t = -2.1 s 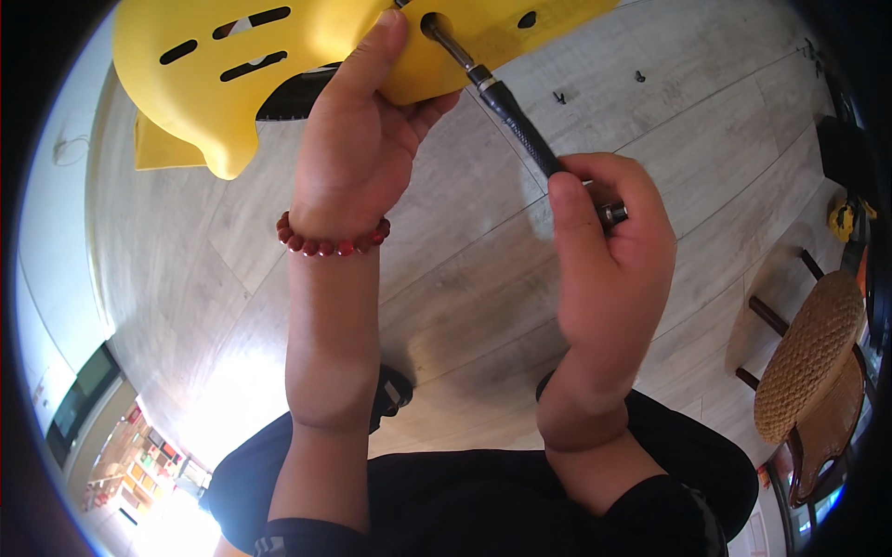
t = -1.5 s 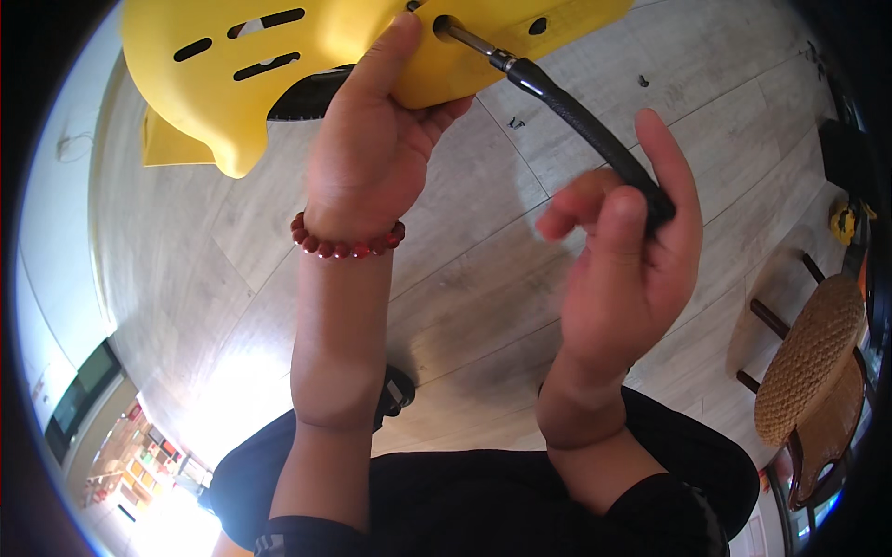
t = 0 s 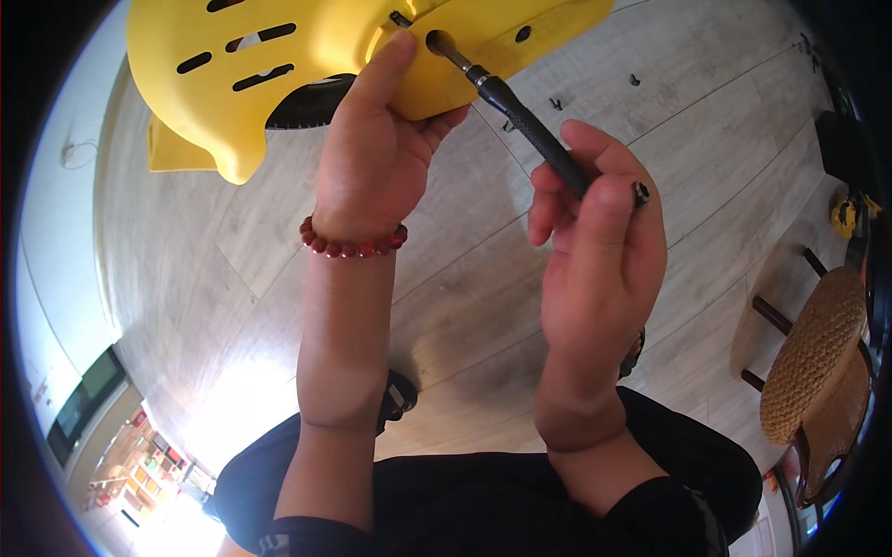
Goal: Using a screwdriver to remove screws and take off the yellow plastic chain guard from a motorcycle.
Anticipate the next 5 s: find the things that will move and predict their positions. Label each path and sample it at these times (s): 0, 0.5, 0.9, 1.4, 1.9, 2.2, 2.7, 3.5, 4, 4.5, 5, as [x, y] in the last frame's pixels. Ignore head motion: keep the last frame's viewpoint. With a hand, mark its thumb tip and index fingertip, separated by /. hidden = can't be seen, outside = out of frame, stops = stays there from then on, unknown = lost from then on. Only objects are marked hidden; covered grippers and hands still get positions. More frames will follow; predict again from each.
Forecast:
yellow plastic chain guard: [499, 42] [528, 55] [572, 84] [590, 164] [589, 197] [586, 190] [585, 183] [595, 146] [615, 143] [618, 118] [624, 117]
black-handled screwdriver: [535, 128] [555, 136] [603, 187] [682, 175] [716, 172] [700, 183] [701, 196] [701, 196] [701, 196] [701, 196] hidden
short black screw: [634, 79] [634, 79] [634, 79] [634, 79] [634, 79] [634, 79] [637, 83] [728, 121] [722, 141] [740, 142] [730, 136]
short black screw: [524, 33] [536, 62] [556, 114] [571, 165] [565, 183] [562, 192] [570, 182] [583, 165] [592, 170] [580, 154] [587, 152]
long black screw: hidden hidden [469, 87] [516, 164] [511, 194] [507, 190] [495, 190] [510, 147] hidden hidden hidden
left hand: [391, 39]/[421, 33] [419, 69]/[447, 60] [451, 107]/[484, 101] [503, 183]/[514, 161] [502, 216]/[515, 197] [501, 213]/[512, 193] [484, 205]/[497, 189] [494, 163]/[530, 164] [496, 157]/[541, 163] [501, 138]/[552, 142] [511, 139]/[560, 144]
right hand: [604, 178]/[584, 126] [595, 167]/[589, 134] [635, 209]/[620, 181] [760, 33]/[735, 8] [717, 194]/[722, 177] [694, 209]/[707, 189] [634, 84]/[624, 64] [734, 115]/[725, 110] [724, 145]/[717, 130] [736, 146]/[726, 133] [723, 142]/[714, 121]

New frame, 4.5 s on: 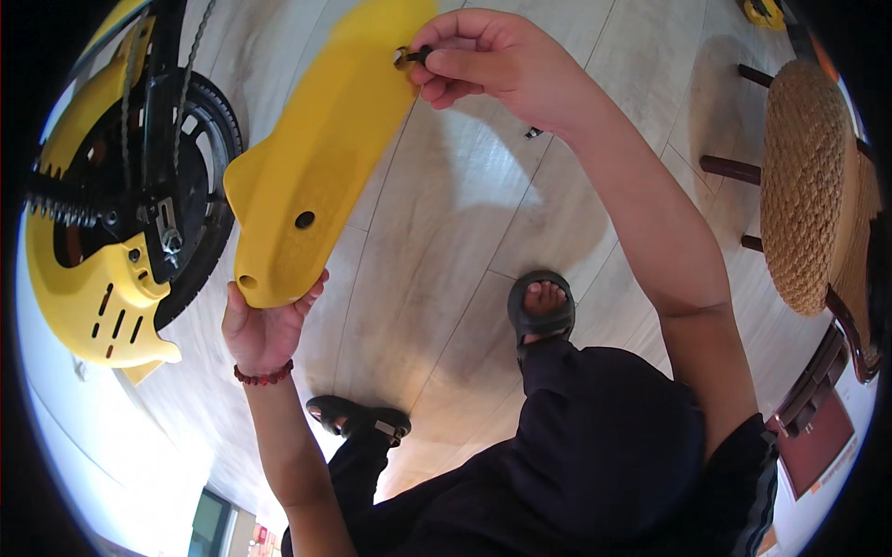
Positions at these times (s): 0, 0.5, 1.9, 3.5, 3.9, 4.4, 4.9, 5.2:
yellow plastic chain guard: [321, 153] [324, 146] [330, 138] [344, 120] stops
short black screw: [417, 56] [413, 57] [414, 40] [437, 7] outside [439, 4] outside outside
short black screw: [304, 220] [307, 215] [315, 201] [334, 204] [341, 197] [337, 197] [337, 207] [340, 206]
left hand: [224, 287]/[273, 237] [225, 286]/[276, 235] [227, 288]/[283, 235] [257, 302]/[301, 236] [260, 299]/[310, 244] [289, 307]/[316, 241] [295, 315]/[312, 260] [298, 313]/[314, 247]
right hand: [433, 57]/[416, 55] [419, 69]/[401, 54] [424, 45]/[407, 41] [439, 11]/[424, 10] [445, 4]/[429, 3] [441, 13]/outside [453, 13]/outside [464, 4]/outside

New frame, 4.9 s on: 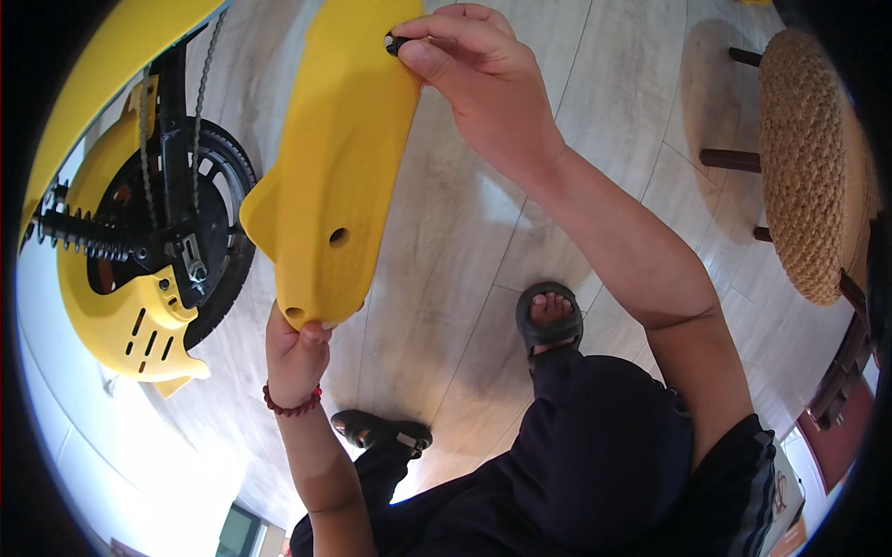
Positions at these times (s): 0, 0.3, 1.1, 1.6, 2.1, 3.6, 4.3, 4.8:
yellow plastic chain guard: [339, 160] [343, 159] [354, 164] [360, 170] [408, 186] [363, 187] [365, 186] [343, 182]
short black screw: [397, 46] [403, 39] [408, 39] [421, 53] hidden [372, 123] hidden hidden
short black screw: [339, 237] [341, 236] [353, 235] [360, 236] hidden [358, 213] stops
long black screw: hidden hidden hidden hidden [361, 261] [347, 261] [378, 266] [378, 266]
left hand: [304, 333]/[321, 284] [307, 331]/[322, 273] [317, 332]/[331, 275] [325, 319]/[329, 280] [396, 282]/[385, 282] [365, 273]/[355, 270] [369, 273]/[362, 269] [326, 273]/[315, 264]
right hand: [409, 55]/[398, 41] [415, 46]/[402, 36] [422, 48]/[416, 27] [428, 47]/[418, 23] [441, 95]/[437, 76] [373, 106]/[385, 67] [380, 96]/[384, 72] [416, 103]/[413, 93]

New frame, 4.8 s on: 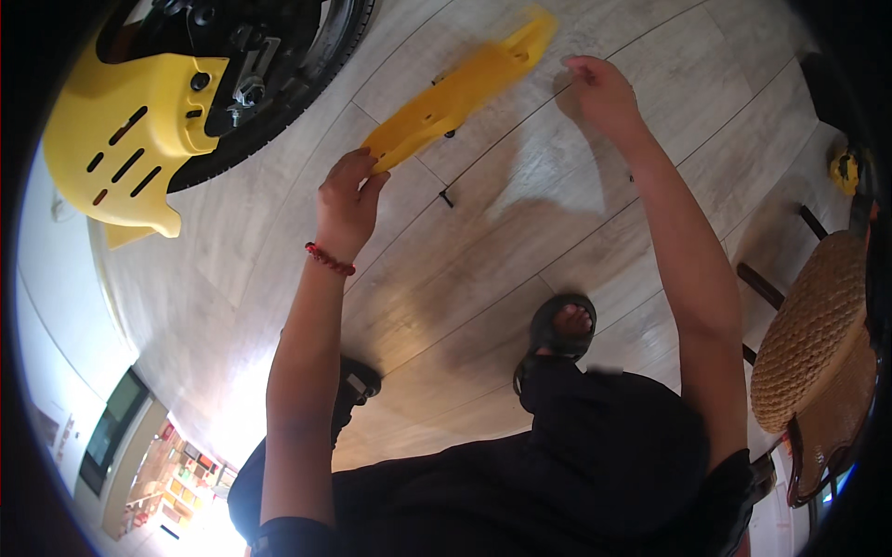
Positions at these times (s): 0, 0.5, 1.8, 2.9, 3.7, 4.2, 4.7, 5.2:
yellow plastic chain guard: [457, 95] [399, 97] [465, 144] [463, 144] [466, 143] [410, 104] [401, 126] [462, 141]
short black screw: hidden [530, 77] [552, 96] [546, 94] stops
short black screw: [449, 134] [449, 134] [449, 134] [449, 134] [449, 134] [449, 134] [460, 137] [473, 141]
left hand: [379, 175]/[372, 159] [330, 191]/[335, 182] [371, 195]/[392, 189] [372, 193]/[396, 189] [374, 194]/[397, 190] [316, 176]/[348, 163] [306, 200]/[335, 186] [369, 189]/[397, 183]
right hand: [569, 74]/[567, 62] [532, 83]/[521, 66] [559, 95]/[548, 91] [558, 93]/[551, 83] [552, 93]/[549, 84] [515, 150]/[514, 127] [466, 147]/[465, 136] [537, 112]/[528, 116]

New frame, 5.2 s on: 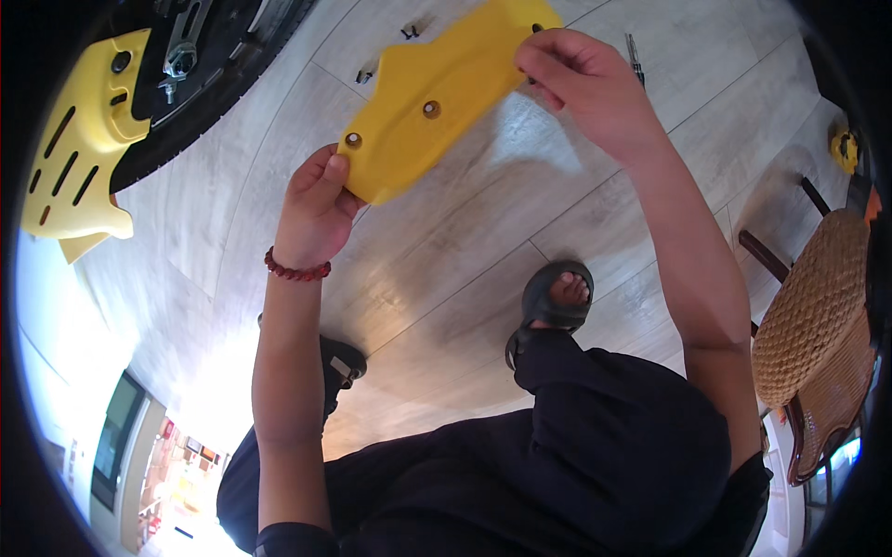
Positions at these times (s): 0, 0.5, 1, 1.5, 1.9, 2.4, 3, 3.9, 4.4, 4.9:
yellow plastic chain guard: [439, 92] [450, 87] [457, 88] [456, 88] [456, 89] [458, 85] [460, 81] [464, 68] [467, 74] [497, 57]
short black screw: [537, 29] [550, 27] [558, 28] [559, 27] [559, 26] [560, 24] [561, 22] [564, 21] [572, 23] [583, 21]
short black screw: [451, 89] [472, 93] [458, 102] [456, 103] [453, 104] [458, 96] [457, 92] [463, 84] hidden hidden
long black screw: hidden hidden hidden hidden hidden hidden hidden [435, 222] [461, 101] [417, 120]
left hand: [332, 154]/[365, 145] [346, 148]/[381, 141] [354, 145]/[390, 139] [357, 141]/[392, 137] [357, 140]/[391, 137] [359, 137]/[394, 133] [358, 133]/[394, 130] [357, 119]/[392, 115] [371, 124]/[404, 122] [399, 127]/[428, 126]
right hand: [528, 54]/[517, 60] [478, 102]/[464, 85] [465, 109]/[457, 94] [471, 108]/[462, 89] [470, 109]/[460, 94] [472, 103]/[466, 85] [477, 105]/[480, 95] [446, 208]/[433, 197] [477, 98]/[462, 81] [441, 126]/[432, 110]

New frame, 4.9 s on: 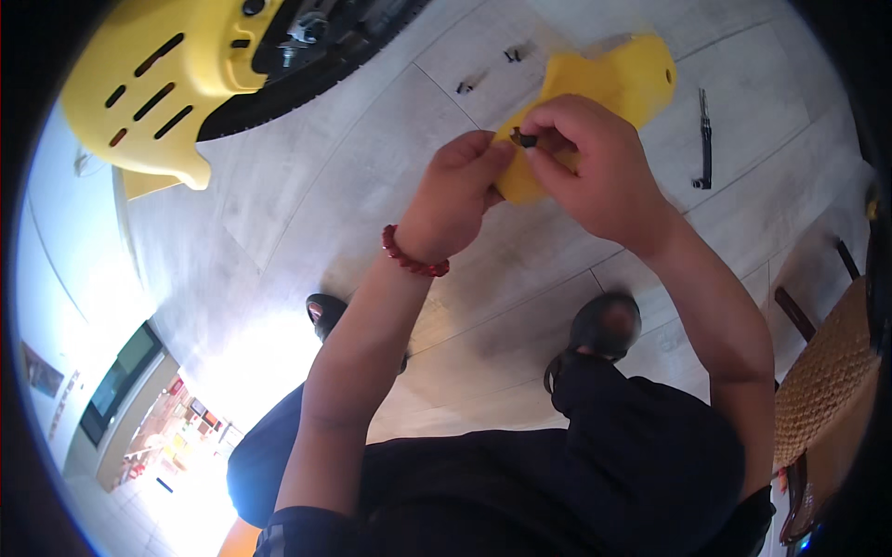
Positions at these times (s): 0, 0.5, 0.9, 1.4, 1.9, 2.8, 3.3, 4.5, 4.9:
yellow plastic chain guard: [592, 95] [595, 92] [598, 88] [601, 94] [583, 112] [593, 82] [577, 73] [551, 54] [551, 54]
black-handled screwdriver: [705, 141] [705, 141] [705, 141] [705, 141] [704, 137] [701, 132] [706, 134] [441, 78] [363, 83]
short black screw: [669, 75] [668, 74] [673, 70] [674, 72] [671, 65] [665, 53] [647, 40] [633, 28] [633, 28]
short black screw: hidden hidden hidden hidden [596, 122] [580, 99] [560, 87] hidden hidden
long black screw: [525, 139] [523, 138] [532, 125] [530, 135] [518, 117] [517, 109] [501, 99] [413, 96] hidden
left hand: [498, 141]/[522, 146] [503, 143]/[522, 149] [511, 138]/[529, 145] [515, 144]/[533, 148] [513, 140]/[521, 140] [512, 117]/[515, 116] [504, 115]/[493, 108] [314, 82]/[363, 48] [299, 57]/[336, 42]
right hand: [543, 148]/[537, 133] [539, 143]/[540, 125] [544, 129]/[547, 114] [546, 133]/[548, 122] [622, 82]/[619, 65] [697, 155]/[713, 137] [702, 151]/[708, 142] [482, 107]/[450, 60] [382, 123]/[377, 85]

